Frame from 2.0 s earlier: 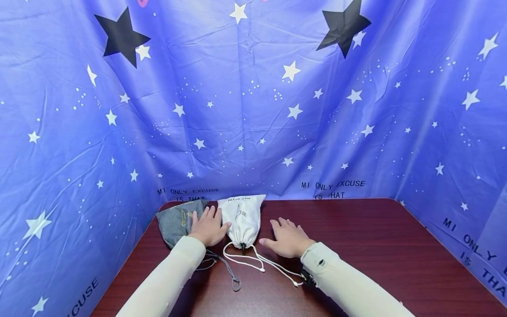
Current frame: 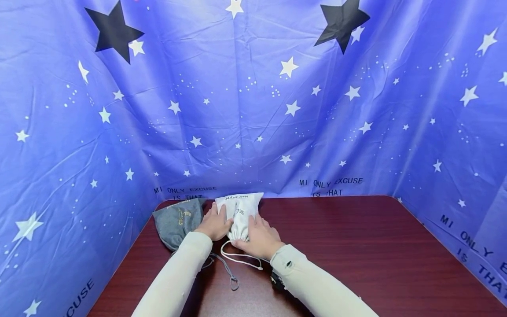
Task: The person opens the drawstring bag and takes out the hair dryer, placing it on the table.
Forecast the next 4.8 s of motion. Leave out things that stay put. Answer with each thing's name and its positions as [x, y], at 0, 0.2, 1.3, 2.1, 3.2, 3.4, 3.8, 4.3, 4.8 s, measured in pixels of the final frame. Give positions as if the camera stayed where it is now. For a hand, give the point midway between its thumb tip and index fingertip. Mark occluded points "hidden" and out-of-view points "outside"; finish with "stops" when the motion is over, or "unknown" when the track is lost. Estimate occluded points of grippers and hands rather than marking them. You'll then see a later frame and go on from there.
left hand: [234, 213] [234, 212] [237, 210] [240, 212] [243, 214] [243, 214] [245, 215] stops
right hand: [248, 230] [248, 232] [247, 234] [251, 230] [255, 234] [257, 234] [258, 236] stops

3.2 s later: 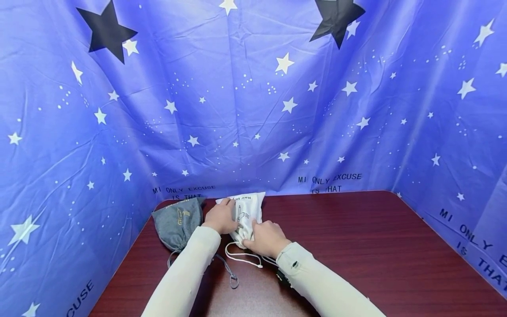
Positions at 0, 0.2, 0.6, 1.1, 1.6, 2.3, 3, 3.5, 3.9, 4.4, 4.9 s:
white drawstring bag: [244, 216] [244, 216] [245, 217] [246, 218] [247, 219] [248, 221] [250, 223] [251, 225] [252, 226] [253, 228] [255, 230]
left hand: [242, 212] [242, 213] [244, 214] [245, 214] [246, 216] [247, 217] [249, 220] [250, 222] [250, 224] stops
right hand: [254, 232] [256, 232] [257, 234] [258, 234] [259, 236] [261, 236] [263, 239] [265, 240] [267, 242] [267, 244] [269, 247]

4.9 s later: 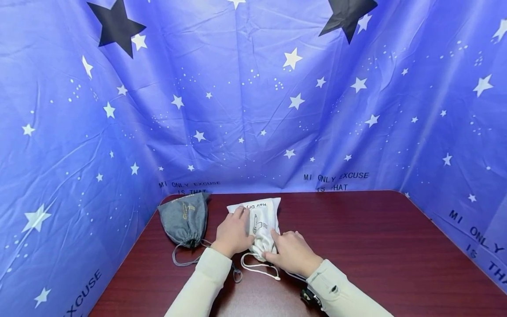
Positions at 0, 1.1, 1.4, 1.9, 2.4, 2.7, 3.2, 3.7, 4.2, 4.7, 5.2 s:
white drawstring bag: [259, 226] [264, 231] [265, 232] [267, 234] stops
left hand: [257, 223] [261, 227] [262, 228] [264, 231] [265, 232] [266, 233] [265, 246] [271, 269] [276, 270] [276, 267] [276, 262]
right hand: [273, 243] [279, 249] [280, 251] [282, 255] [284, 257] [285, 263] [292, 267] [297, 270] [293, 271] [296, 268] [293, 261]

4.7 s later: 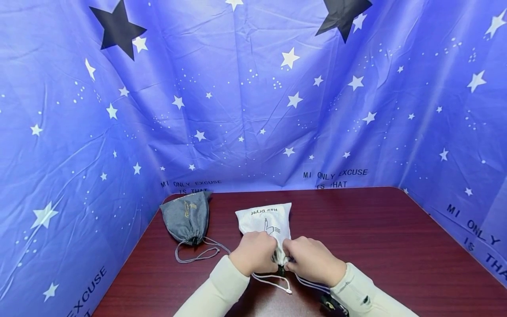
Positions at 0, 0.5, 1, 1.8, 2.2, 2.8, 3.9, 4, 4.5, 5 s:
white drawstring bag: [269, 231] [269, 229] [270, 226] [272, 224] [273, 223] [275, 223] stops
left hand: [277, 263] [277, 257] [279, 246] [278, 235] stops
right hand: [296, 263] [293, 256] [287, 245] [288, 230] [288, 227] [290, 224] [292, 230] stops

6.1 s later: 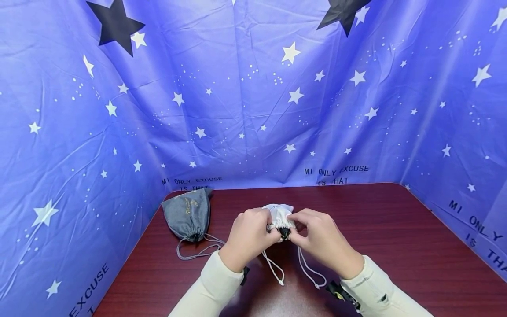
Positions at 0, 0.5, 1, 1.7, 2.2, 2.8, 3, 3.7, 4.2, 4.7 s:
left hand: [276, 232] [275, 231] [274, 231] [272, 231] [271, 230] [270, 229] [270, 229] [269, 227] stops

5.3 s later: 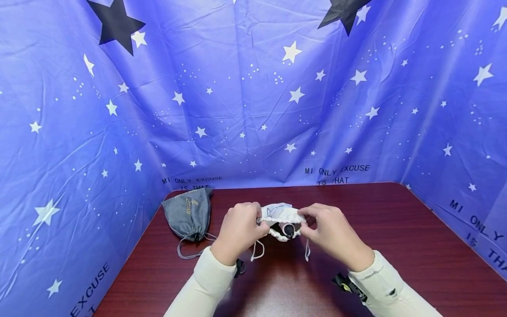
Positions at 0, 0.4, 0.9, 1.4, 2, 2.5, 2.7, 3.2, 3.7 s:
right hand: [307, 220] [308, 220] [309, 220] [310, 219] [311, 218] [312, 218] [312, 218] [318, 222] [310, 222]

